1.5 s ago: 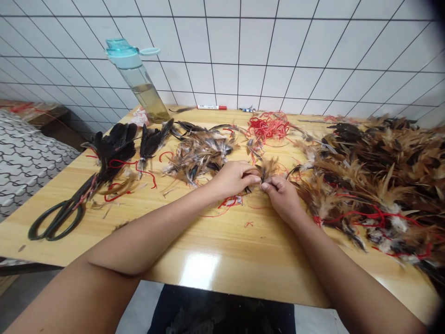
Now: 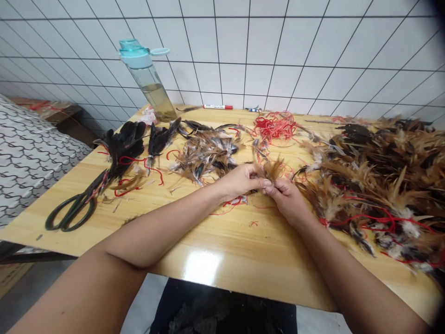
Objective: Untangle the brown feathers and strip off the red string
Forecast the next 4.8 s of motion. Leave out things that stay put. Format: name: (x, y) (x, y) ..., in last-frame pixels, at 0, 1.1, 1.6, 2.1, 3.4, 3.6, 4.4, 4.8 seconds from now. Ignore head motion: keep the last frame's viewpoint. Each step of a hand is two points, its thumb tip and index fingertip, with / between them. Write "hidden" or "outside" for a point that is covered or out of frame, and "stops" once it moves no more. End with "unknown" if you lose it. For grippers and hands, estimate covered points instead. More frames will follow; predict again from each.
small bunch of brown feathers: (272, 173) (285, 163) (300, 159) (292, 162) (291, 162) (294, 162) (284, 163) (279, 168)
left hand: (276, 184)/(268, 184) (256, 157)/(259, 158) (266, 158)/(267, 159) (267, 169)/(268, 171) (253, 141)/(259, 142) (257, 143)/(258, 145) (279, 169)/(271, 167) (275, 174)/(270, 172)
right hand: (264, 187)/(266, 195) (278, 174)/(276, 183) (293, 168)/(291, 175) (288, 172)/(282, 179) (287, 171)/(282, 179) (288, 171)/(284, 179) (280, 175)/(277, 183) (272, 180)/(279, 190)

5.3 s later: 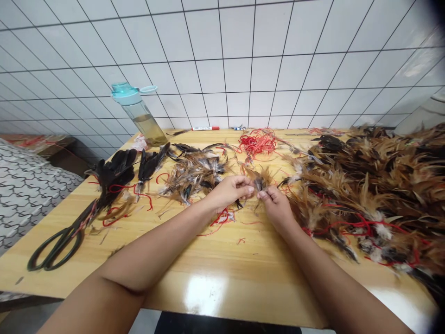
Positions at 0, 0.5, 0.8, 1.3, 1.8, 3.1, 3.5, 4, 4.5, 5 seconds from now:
small bunch of brown feathers: (261, 181) (257, 183) (256, 184) (271, 174) (279, 171) (261, 181) (267, 177) (264, 180) (254, 172) (257, 175)
left hand: (258, 190)/(253, 191) (260, 196)/(256, 194) (259, 197)/(257, 192) (243, 166)/(247, 164) (244, 152)/(243, 153) (255, 188)/(255, 190) (256, 183)/(257, 186) (264, 190)/(258, 196) (258, 180)/(253, 183) (260, 183)/(255, 186)
right hand: (260, 192)/(259, 199) (254, 196)/(255, 204) (252, 196)/(254, 204) (268, 184)/(267, 191) (275, 180)/(274, 188) (257, 194)/(257, 201) (266, 187)/(263, 194) (259, 192)/(257, 200) (256, 193)/(253, 196) (257, 191)/(255, 195)

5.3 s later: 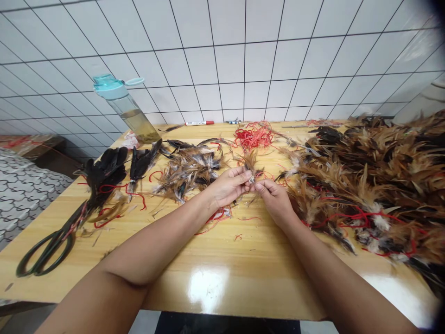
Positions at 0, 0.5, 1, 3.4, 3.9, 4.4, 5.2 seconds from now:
small bunch of brown feathers: (251, 167) (252, 168) (256, 171) hidden hidden (261, 151) (261, 152)
left hand: (255, 175)/(248, 178) (256, 177)/(249, 180) (260, 180)/(250, 182) (234, 167)/(233, 168) (227, 159)/(236, 154) (220, 155)/(224, 156) (236, 161)/(233, 164)

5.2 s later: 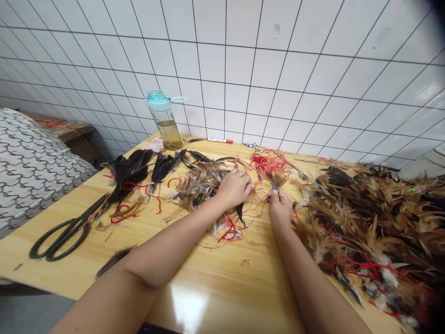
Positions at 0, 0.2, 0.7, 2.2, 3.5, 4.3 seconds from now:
small bunch of brown feathers: (275, 181) (275, 179) (277, 179) (275, 180) (259, 183) (256, 185)
left hand: (252, 185)/(248, 187) (259, 195)/(250, 195) (253, 186)/(249, 188) (252, 197)/(250, 200) (252, 197)/(251, 193) (250, 196)/(247, 197)
right hand: (274, 191)/(269, 196) (273, 190)/(268, 195) (275, 189)/(269, 193) (274, 189)/(268, 193) (258, 193)/(254, 198) (255, 194)/(251, 200)

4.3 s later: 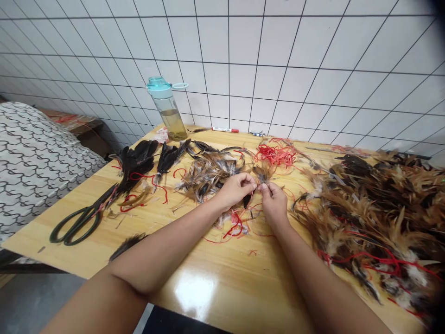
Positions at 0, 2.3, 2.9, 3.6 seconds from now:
left hand: (258, 186)/(255, 187) (312, 182)/(318, 182) (308, 188)/(319, 185) (418, 186)/(438, 185)
right hand: (263, 184)/(258, 190) (247, 203)/(245, 197) (247, 199)/(244, 189) (248, 197)/(244, 186)

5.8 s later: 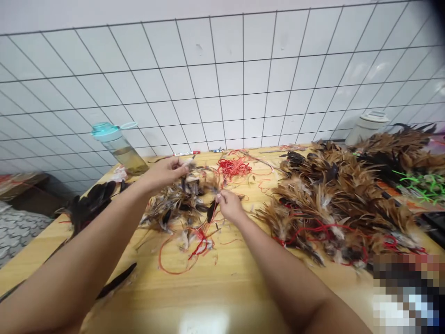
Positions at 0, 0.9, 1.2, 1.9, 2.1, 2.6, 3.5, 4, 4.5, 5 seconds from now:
small bunch of brown feathers: (217, 186) (222, 182) (219, 181) (215, 184) (206, 188) (193, 204) (192, 204) (200, 199) (193, 203) (193, 200)
right hand: (218, 196)/(216, 202) (222, 190)/(223, 197) (220, 190)/(220, 197) (216, 193)/(216, 201) (208, 199)/(209, 207) (197, 214)/(199, 223) (195, 216)/(197, 225) (199, 210)/(198, 218) (194, 217)/(195, 225) (194, 212)/(195, 219)

